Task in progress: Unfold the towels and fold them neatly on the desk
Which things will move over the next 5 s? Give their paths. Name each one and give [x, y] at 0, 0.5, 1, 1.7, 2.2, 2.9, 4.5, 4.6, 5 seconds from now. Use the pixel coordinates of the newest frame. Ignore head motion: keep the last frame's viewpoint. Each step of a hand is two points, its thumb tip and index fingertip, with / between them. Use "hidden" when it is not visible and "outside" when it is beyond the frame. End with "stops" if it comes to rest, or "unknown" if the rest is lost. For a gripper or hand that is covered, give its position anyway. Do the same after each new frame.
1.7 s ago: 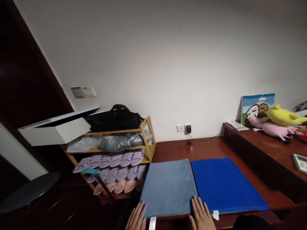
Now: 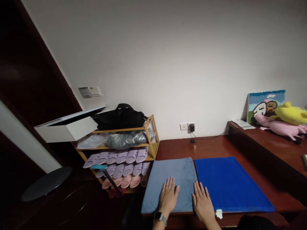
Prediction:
left hand: [177, 187]/[174, 178] [156, 190]/[152, 182] [177, 182]/[175, 174] [188, 181]/[186, 171] [159, 180]/[157, 173] [159, 180]/[157, 173] [153, 173]/[152, 169] [153, 173]/[152, 169] [179, 166]/[177, 161]
right hand: [192, 194]/[193, 184] [192, 182]/[192, 173] [191, 181]/[192, 172] [192, 181]/[192, 172] [192, 181]/[192, 173] [190, 173]/[191, 165] [188, 165]/[189, 159] stops

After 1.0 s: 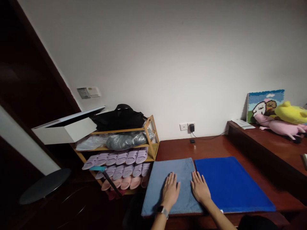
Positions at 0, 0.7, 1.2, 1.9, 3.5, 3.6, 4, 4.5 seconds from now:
left hand: [177, 183]/[175, 175] [189, 182]/[187, 172] [160, 182]/[157, 174] [159, 182]/[157, 175] [154, 174]/[152, 170] [154, 174]/[152, 170] [179, 167]/[177, 162] [152, 178]/[152, 172]
right hand: [191, 182]/[192, 173] [192, 182]/[192, 173] [193, 182]/[193, 174] [191, 173]/[191, 166] [189, 166]/[189, 160] stops

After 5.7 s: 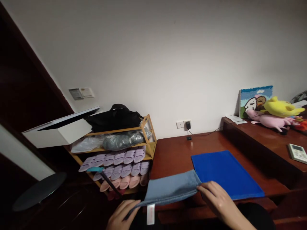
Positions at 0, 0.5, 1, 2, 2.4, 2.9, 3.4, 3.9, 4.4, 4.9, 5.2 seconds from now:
light grey-blue towel: [172, 190] [200, 207] [215, 144] [222, 171] [223, 173] [219, 172] [195, 172] stops
left hand: [137, 209]/[140, 204] [154, 197]/[152, 197] [189, 130]/[187, 131] [205, 196]/[209, 196] [206, 197]/[210, 198] [221, 187]/[219, 176] [192, 185]/[194, 175] [192, 186]/[193, 176] [214, 182]/[210, 172] [183, 191]/[176, 178] [182, 195]/[176, 180]
right hand: [206, 195]/[196, 188] [261, 196]/[247, 185] [243, 124]/[239, 125] [260, 190]/[257, 189] [258, 185]/[255, 186] [245, 181]/[242, 173] [217, 182]/[216, 173] [215, 178]/[215, 170] [217, 179]/[216, 171] [217, 181]/[217, 172] [217, 187]/[217, 174]

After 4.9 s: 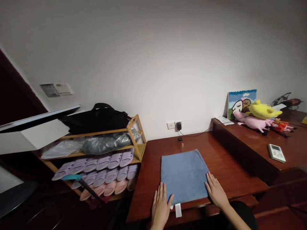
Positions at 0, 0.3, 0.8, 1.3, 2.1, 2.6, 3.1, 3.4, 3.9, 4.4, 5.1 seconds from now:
left hand: [171, 196]/[164, 183] [169, 200]/[164, 185] [181, 184]/[178, 174] [182, 194]/[177, 180] [191, 175]/[191, 164] [170, 173]/[164, 168] [164, 176]/[160, 171] [180, 164]/[177, 158] [175, 159]/[172, 154] [168, 158]/[164, 155] [191, 157]/[190, 152]
right hand: [205, 183]/[205, 174] [205, 189]/[205, 175] [201, 186]/[203, 171] [203, 184]/[204, 174] [200, 169]/[199, 163] [200, 169]/[199, 163] [196, 159]/[196, 154] [196, 160]/[196, 154] [196, 160]/[196, 155] [194, 156]/[194, 152] [195, 155]/[194, 151]

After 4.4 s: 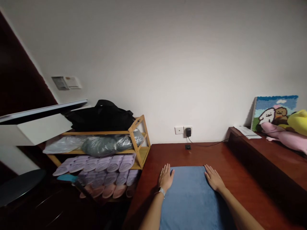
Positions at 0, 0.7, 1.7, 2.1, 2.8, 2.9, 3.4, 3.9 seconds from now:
left hand: [173, 170]/[169, 165] [203, 174]/[201, 166] [178, 165]/[174, 159] [203, 185]/[197, 174] [169, 186]/[164, 178] [168, 186]/[164, 178] [160, 188]/[160, 182] [147, 192]/[149, 185]
right hand: [206, 172]/[205, 166] [207, 172]/[205, 166] [207, 171]/[206, 166] [207, 171]/[206, 165] [214, 179]/[210, 174] [216, 188]/[212, 183] [226, 221]/[220, 205] [228, 217]/[230, 219]

